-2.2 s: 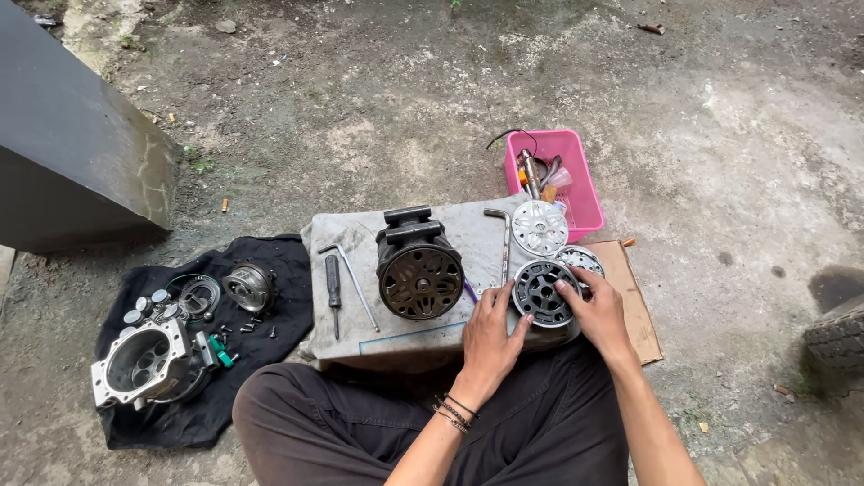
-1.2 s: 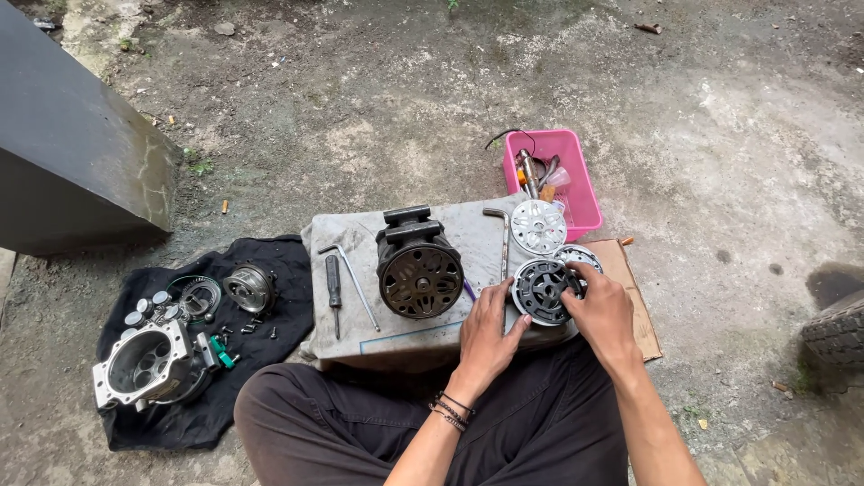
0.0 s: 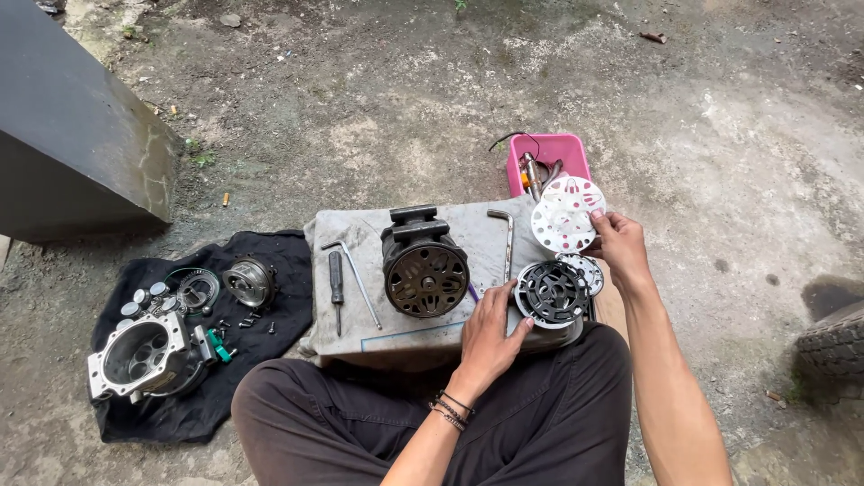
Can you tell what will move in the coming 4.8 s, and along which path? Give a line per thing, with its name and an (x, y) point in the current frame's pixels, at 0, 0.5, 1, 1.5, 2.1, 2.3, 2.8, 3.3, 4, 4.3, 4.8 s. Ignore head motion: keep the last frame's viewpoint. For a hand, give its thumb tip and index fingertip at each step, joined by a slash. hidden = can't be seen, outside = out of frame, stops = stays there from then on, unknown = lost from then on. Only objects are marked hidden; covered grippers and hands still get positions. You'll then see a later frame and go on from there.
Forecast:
round steel valve plate with holes: (558, 227) (545, 257) (509, 278) (512, 279) (523, 295) (522, 309) (515, 320) (521, 315) (507, 336) (497, 340) (493, 349)
thin shiny reed disc with star cutouts: (572, 207) (554, 224) (561, 228) (543, 230) stops
left hand: (527, 319)/(515, 280) (516, 302)/(510, 279) (486, 300)/(482, 289) (486, 299)/(488, 286) (498, 299)/(508, 291) (509, 306)/(524, 300) (532, 328)/(552, 335) (505, 338)/(511, 312) (494, 353)/(496, 337) (483, 347)/(485, 341) (473, 360)/(480, 336)
right hand: (598, 212)/(592, 222) (579, 228)/(571, 248) (591, 230)/(580, 236) (555, 244)/(561, 238) (600, 270)/(608, 253) (579, 288)/(582, 263) (550, 314)/(543, 318) (553, 324)/(549, 315) (523, 332)/(522, 319) (508, 349)/(519, 333) (500, 356)/(501, 338)

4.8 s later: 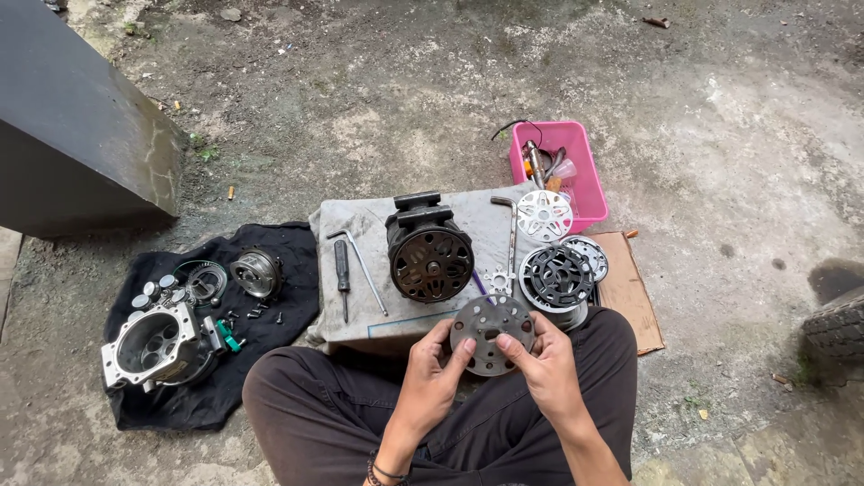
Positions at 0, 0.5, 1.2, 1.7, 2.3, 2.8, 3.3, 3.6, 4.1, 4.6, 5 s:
round steel valve plate with holes: (493, 335) (484, 342) (476, 368) (442, 391) (423, 348) (393, 349) (444, 353) (473, 346) (482, 337) (477, 341) (479, 346)
light grey cloth: (433, 267) (433, 267) (433, 267) (433, 267) (433, 267) (428, 269) (435, 284) (440, 287) stops
left hand: (473, 345)/(480, 322) (472, 346)/(474, 331) (465, 373)/(470, 357) (430, 366)/(438, 378) (409, 360)/(412, 350) (381, 361)/(382, 359) (429, 347)/(435, 344) (462, 338)/(481, 335) (475, 338)/(485, 328) (472, 340)/(483, 333) (466, 340)/(479, 347)
right hand: (501, 342)/(501, 324) (495, 349)/(484, 333) (486, 363)/(479, 366) (484, 407)/(483, 422) (496, 353)/(489, 350) (493, 341)/(489, 343) (534, 355)/(532, 344) (515, 369)/(518, 352) (482, 384)/(501, 358) (478, 378)/(502, 353) (489, 367)/(498, 352)

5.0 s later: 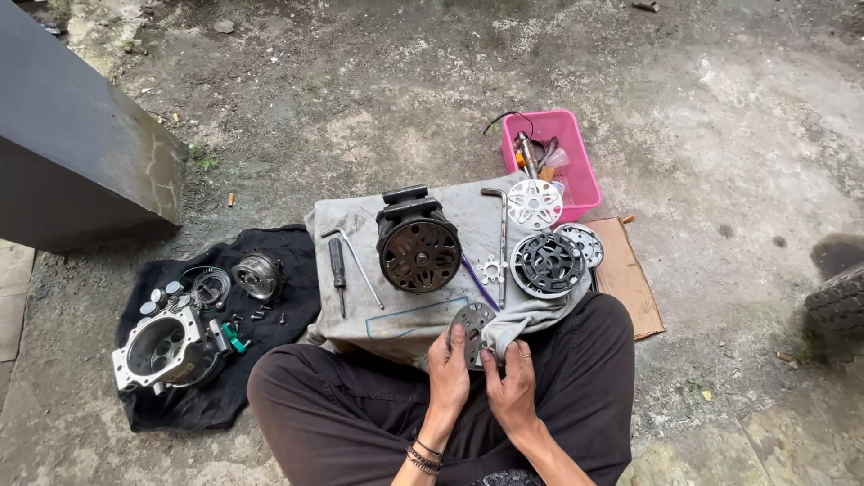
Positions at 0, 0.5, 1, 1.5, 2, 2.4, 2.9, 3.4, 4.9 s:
round steel valve plate with holes: (474, 335) (474, 330) (469, 320) (485, 320) (484, 314) (482, 311) (472, 312) (480, 323) (476, 330)
left hand: (460, 329)/(474, 335) (468, 326)/(481, 327) (455, 314)/(456, 341) (481, 328)/(495, 309) (459, 322)/(482, 325) (458, 321)/(479, 311) (460, 324)/(477, 315) (476, 328)/(484, 306) (471, 325)/(458, 292)
right hand: (484, 355)/(493, 340) (487, 354)/(493, 338) (495, 369)/(498, 351) (483, 359)/(481, 325) (469, 361)/(474, 339) (473, 360)/(474, 337) (474, 343)/(477, 321) (483, 370)/(470, 347) (504, 377)/(490, 364)

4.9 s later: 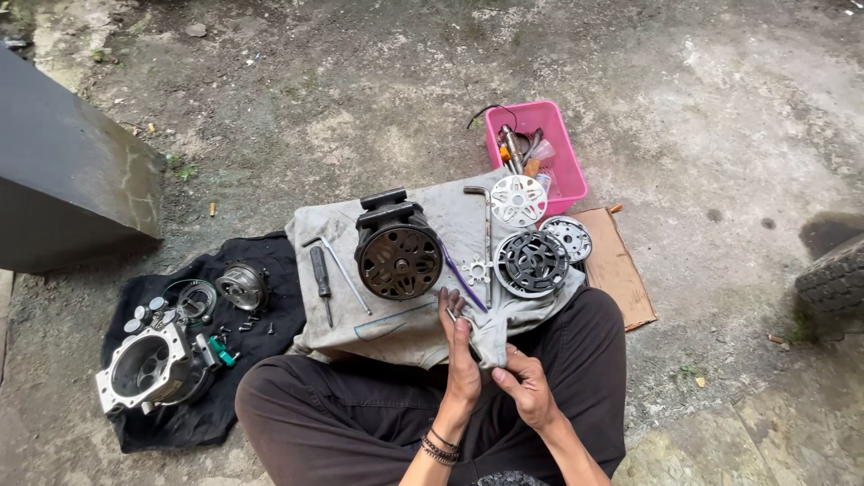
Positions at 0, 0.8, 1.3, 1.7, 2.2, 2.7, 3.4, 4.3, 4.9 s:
round steel valve plate with holes: (464, 328) (485, 332) (492, 333) (507, 343) (478, 323) (441, 345) (443, 317) (410, 275) (416, 285)
left hand: (459, 324)/(446, 290) (510, 341)/(468, 298) (525, 344)/(479, 299) (538, 353)/(495, 306) (502, 335)/(472, 287) (396, 330)/(448, 306) (424, 324)/(416, 303) (372, 294)/(373, 271) (392, 310)/(377, 274)
right hand: (495, 374)/(481, 362) (524, 350)/(488, 343) (521, 365)/(504, 374) (532, 352)/(506, 344) (523, 381)/(507, 371) (503, 347)/(504, 324) (459, 321)/(463, 311) (450, 271)/(448, 256) (448, 293)/(452, 262)

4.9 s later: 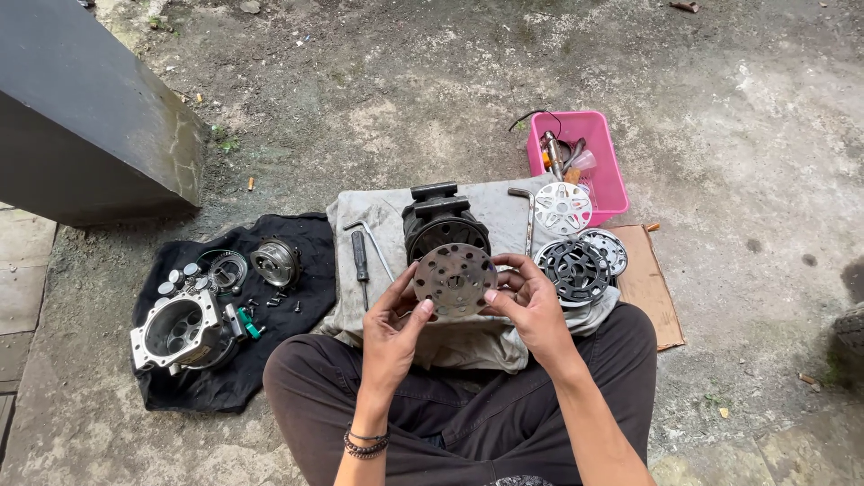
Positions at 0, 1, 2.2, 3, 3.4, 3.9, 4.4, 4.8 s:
round steel valve plate with holes: (455, 281) (456, 297) (452, 282) (451, 258) stops
left hand: (430, 303)/(417, 265) (427, 312)/(422, 285) (413, 286)/(416, 269) (414, 262)/(416, 244) stops
right hand: (486, 292)/(491, 261) (492, 298)/(487, 281) (484, 285)/(486, 279) (487, 259)/(492, 253) stops

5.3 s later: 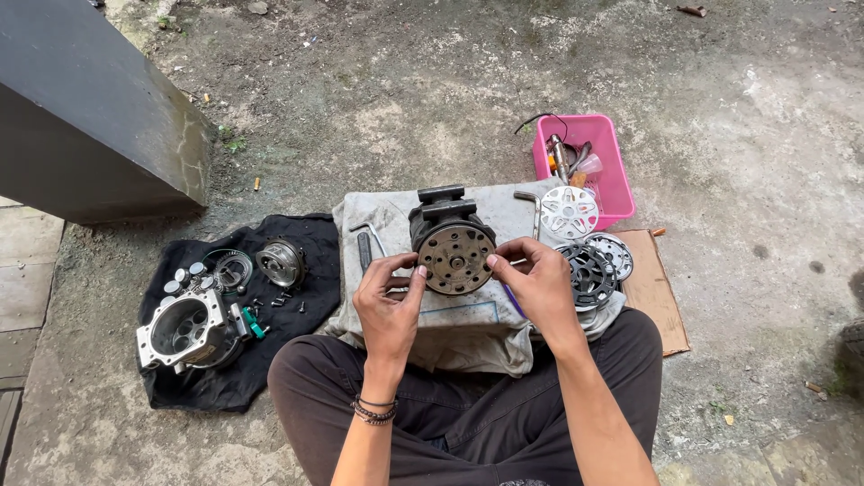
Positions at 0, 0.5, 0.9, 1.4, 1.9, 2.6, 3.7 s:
left hand: (420, 268)/(417, 255) (425, 270)/(426, 261) (467, 285)/(422, 236) (464, 298)/(430, 229) (461, 298)/(432, 230) (468, 307)/(423, 239) (444, 297)/(423, 242)
right hand: (492, 262)/(498, 257) (488, 263)/(500, 260) (468, 273)/(485, 226) (462, 293)/(474, 218) (465, 291)/(471, 220) (469, 291)/(482, 228) (484, 282)/(482, 235)

